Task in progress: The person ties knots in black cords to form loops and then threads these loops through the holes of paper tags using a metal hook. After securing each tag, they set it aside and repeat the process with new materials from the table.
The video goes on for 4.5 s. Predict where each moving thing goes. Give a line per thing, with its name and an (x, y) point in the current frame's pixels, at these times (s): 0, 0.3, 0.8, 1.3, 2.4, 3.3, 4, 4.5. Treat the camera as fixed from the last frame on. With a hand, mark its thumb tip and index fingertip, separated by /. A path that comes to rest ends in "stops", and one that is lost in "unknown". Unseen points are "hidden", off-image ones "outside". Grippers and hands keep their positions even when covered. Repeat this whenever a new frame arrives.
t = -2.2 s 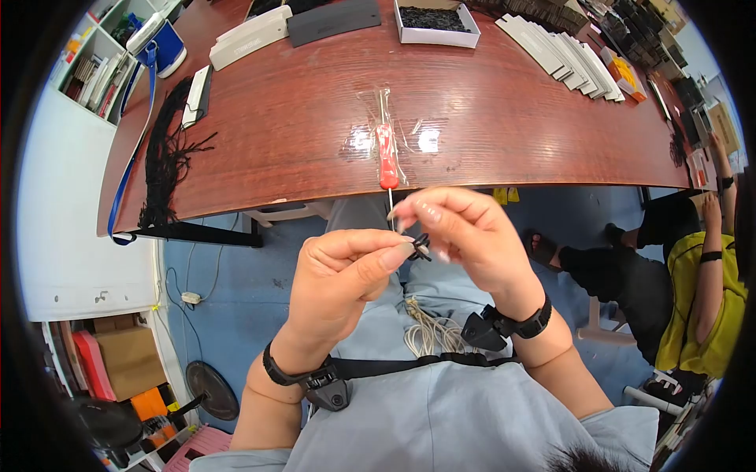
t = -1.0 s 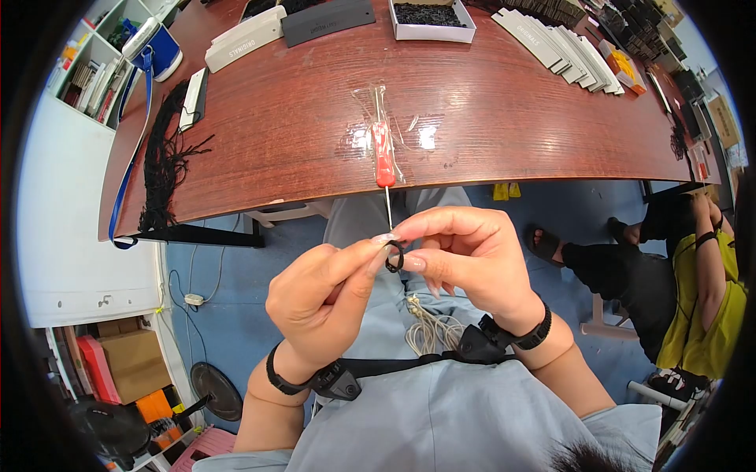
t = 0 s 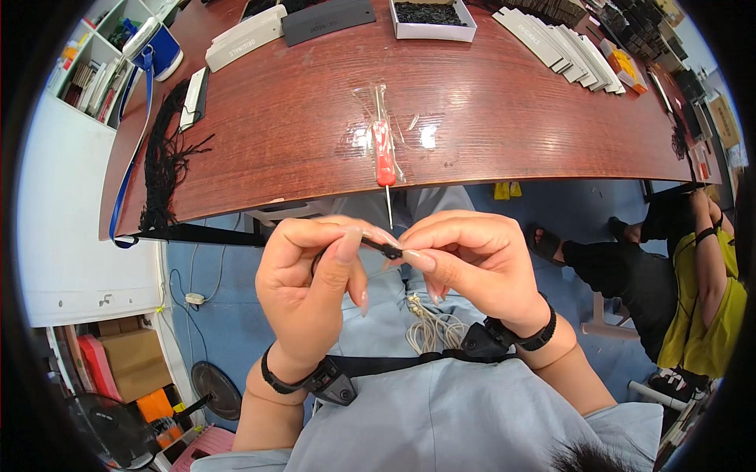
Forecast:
black cord: (373, 244) (381, 243) (373, 234) (362, 233) (394, 267) (442, 239) (472, 228) (471, 226)
stack of light grey tags: (246, 38) (246, 38) (246, 38) (246, 38) (246, 38) (234, 20) (248, 22) (251, 17)
left hand: (348, 245)/(341, 234) (361, 249)/(353, 238) (349, 242)/(346, 229) (336, 233)/(332, 227) (370, 249)/(367, 249) (239, 55)/(228, 28) (235, 50)/(235, 40) (257, 44)/(246, 25)
right hand: (418, 260)/(401, 251) (421, 261)/(409, 211) (415, 265)/(399, 235) (422, 252)/(402, 236) (412, 296)/(426, 297) (454, 267)/(442, 291) (480, 255)/(469, 277) (476, 252)/(467, 274)

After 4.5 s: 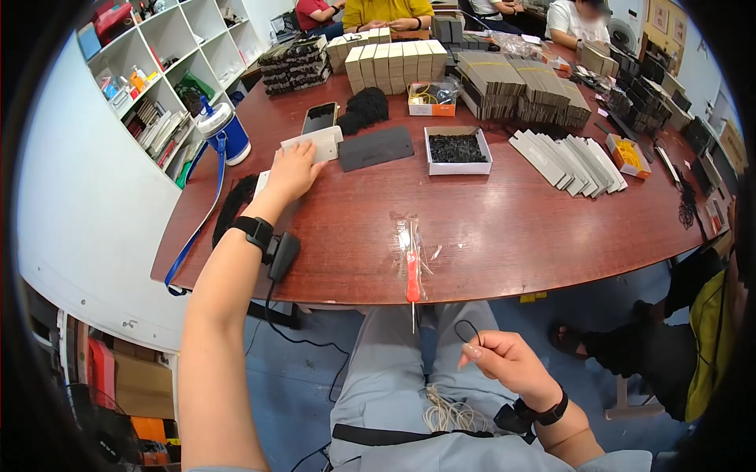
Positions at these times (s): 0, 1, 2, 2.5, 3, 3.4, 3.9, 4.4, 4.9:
black cord: (468, 332) (456, 332) (456, 330) (456, 334) (450, 334) (450, 336) (458, 341) (435, 349) (429, 353)
light grey paper tag: hidden hidden hidden hidden (313, 166) (351, 174) (377, 182) (342, 238) (334, 235)
black paper tag: hidden hidden hidden (397, 164) (388, 170) (388, 170) (407, 155) (312, 261) (303, 252)
stack of black tags: (376, 149) (390, 145) (393, 142) (387, 143) (381, 146) stops
left hand: (319, 164)/(310, 143) (368, 168)/(376, 143) (396, 168)/(390, 138) (389, 174)/(378, 159) (306, 171)/(310, 154) (350, 171)/(349, 160) (383, 190)/(374, 179) (357, 241)/(352, 214) (365, 230)/(363, 246)
right hand: (470, 349)/(463, 364) (458, 348)/(450, 362) (456, 347)/(451, 361) (455, 352)/(450, 365) (450, 350)/(445, 364) (450, 352)/(446, 367) (457, 357)/(451, 370) (435, 365)/(432, 378) (429, 369)/(426, 383)

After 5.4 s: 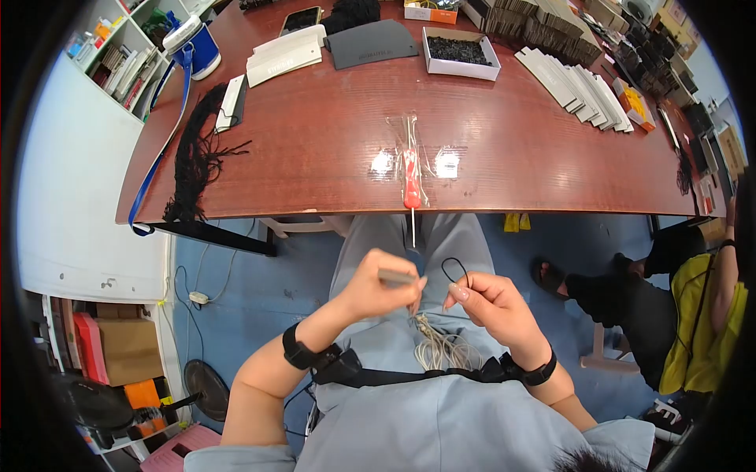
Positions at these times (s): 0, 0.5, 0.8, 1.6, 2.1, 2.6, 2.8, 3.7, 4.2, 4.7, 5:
black cord: (455, 270) (456, 274) (421, 297) (418, 296) (422, 286) (444, 245) (437, 234) (432, 231) (419, 243) (431, 241) (435, 235)
light grey paper tag: (397, 277) (415, 249) (414, 251) (418, 247) (415, 250) (418, 250) (414, 253) (404, 280) (409, 247) (415, 251) (413, 263)
black paper tag: (370, 200) (415, 243) (415, 239) (415, 242) (415, 235) (414, 241) (408, 241) hidden hidden (404, 240) (404, 243)
left hand: (424, 285)/(409, 299) (446, 252)/(432, 267) (453, 271)/(442, 282) (446, 234)/(439, 252) (448, 276)/(446, 277) (440, 260)/(443, 258) (442, 265)/(445, 259) (407, 261)/(412, 252) (397, 249)/(410, 236) (398, 246)/(406, 232) (404, 267)/(412, 248)
right hand: (455, 291)/(448, 307) (457, 293)/(449, 308) (429, 322)/(422, 328) (422, 321)/(421, 330) (424, 312)/(422, 320) (432, 256)/(437, 240) (425, 251)/(430, 241) (417, 244)/(424, 239) (423, 256)/(427, 241) (430, 256)/(435, 239) (426, 251)/(430, 240)

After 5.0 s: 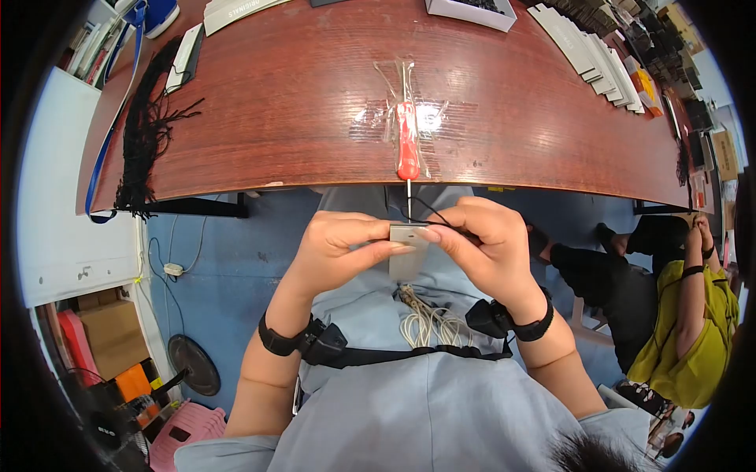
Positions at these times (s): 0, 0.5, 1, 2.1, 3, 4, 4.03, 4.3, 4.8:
black cord: (437, 216) (444, 209) (434, 196) (440, 222) (423, 250) (472, 246) (484, 242) (438, 267) (476, 265)
light grey paper tag: (408, 249) (398, 274) (393, 231) (412, 227) (416, 271) (392, 305) (393, 308) (402, 322) (389, 354)
black paper tag: (408, 232) (408, 236) (407, 240) hidden hidden (402, 333) (403, 338) (396, 354) (382, 385)
left hand: (394, 252)/(406, 228) (400, 244)/(410, 229) (394, 216)/(400, 195) (391, 232)/(397, 214) (393, 275)/(404, 260) (384, 285)/(395, 263) (385, 288)/(397, 266) (398, 300)/(410, 276) (390, 337)/(404, 312)
right hand: (426, 237)/(430, 222) (424, 223)/(431, 226) (440, 204)/(443, 209) (465, 214)/(451, 221) (440, 242)/(432, 238) (574, 224)/(559, 245) (574, 226)/(560, 244) (446, 285)/(429, 221) (541, 193)/(544, 185)

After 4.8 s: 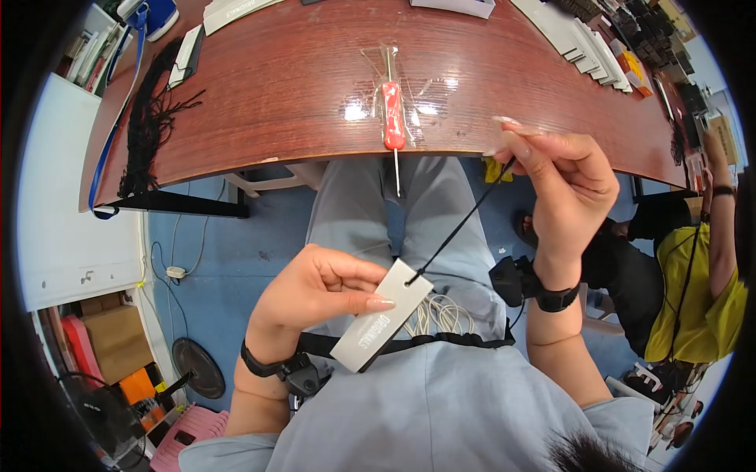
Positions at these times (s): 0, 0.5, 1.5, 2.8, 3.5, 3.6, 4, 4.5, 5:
black cord: (462, 221) (302, 152) hidden hidden hidden hidden hidden hidden hidden
light grey paper tag: (380, 316) (344, 217) (538, 22) stops
black paper tag: (376, 355) (383, 234) hidden hidden hidden hidden hidden hidden hidden
black cord: hidden hidden hidden (298, 99) (325, 138) (324, 136) (323, 122) (323, 123) (211, 133)
small black safety pin: hidden hidden hidden hidden hidden hidden hidden outside (465, 5)
left hand: (382, 303)/(397, 279) (311, 206)/(320, 170) (319, 229)/(338, 220) (311, 148)/(300, 139) (312, 87)/(297, 89) (306, 82)/(294, 86) (305, 59)/(301, 64) (296, 59)/(292, 55) (363, 74)/(366, 61)
right hand: (519, 146)/(520, 138) (375, 286)/(393, 254) (547, 20)/(562, 22) (554, 94)/(559, 89) (542, 100)/(545, 96) (534, 69)/(539, 69) outside outside (484, 4)/(475, 11)

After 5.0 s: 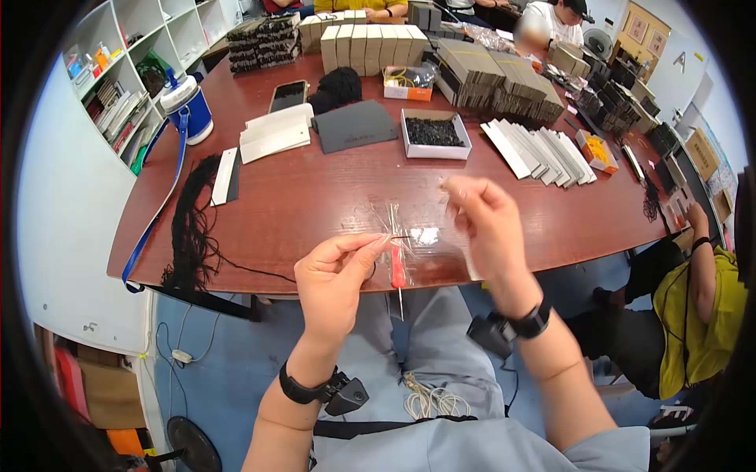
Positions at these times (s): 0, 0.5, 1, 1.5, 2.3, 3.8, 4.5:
black cord: (281, 276) (319, 286) (318, 285) (309, 285) (360, 343) (398, 352) (404, 333)
small black safety pin: (442, 186) (433, 229) (420, 244) (407, 272) hidden hidden hidden
left hand: (379, 247)/(380, 237) (418, 278)/(417, 273) (416, 269)/(412, 261) (388, 290)/(384, 281) (327, 351)/(331, 359) (388, 356)/(390, 360) (399, 348)/(394, 318)
right hand: (453, 186)/(448, 189) (444, 234)/(437, 235) (433, 244)/(428, 246) (423, 278)/(413, 280) (354, 360)/(347, 382) (412, 362)/(400, 335) (440, 312)/(433, 315)

